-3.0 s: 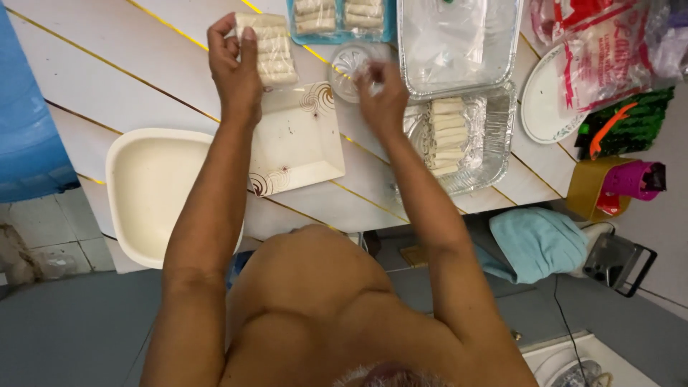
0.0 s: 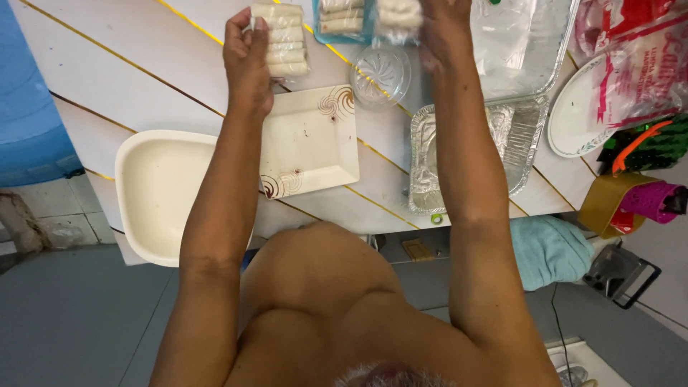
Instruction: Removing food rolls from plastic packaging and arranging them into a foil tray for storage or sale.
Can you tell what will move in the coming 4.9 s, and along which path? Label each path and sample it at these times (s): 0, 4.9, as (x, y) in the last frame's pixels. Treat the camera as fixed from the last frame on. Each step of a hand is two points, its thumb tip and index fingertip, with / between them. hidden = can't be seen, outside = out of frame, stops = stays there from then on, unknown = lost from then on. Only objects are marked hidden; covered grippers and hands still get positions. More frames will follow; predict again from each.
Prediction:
plastic-wrapped pack of rolls: (282, 41) (349, 16)
left hand: (260, 19)/(253, 11) outside

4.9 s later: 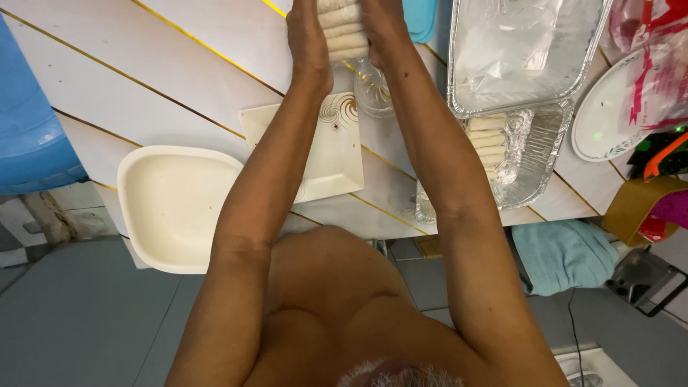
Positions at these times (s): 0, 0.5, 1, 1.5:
plastic-wrapped pack of rolls: (343, 29) (320, 33) (317, 47) (263, 150)
left hand: outside outside (276, 1)/outside (209, 147)/(237, 125)

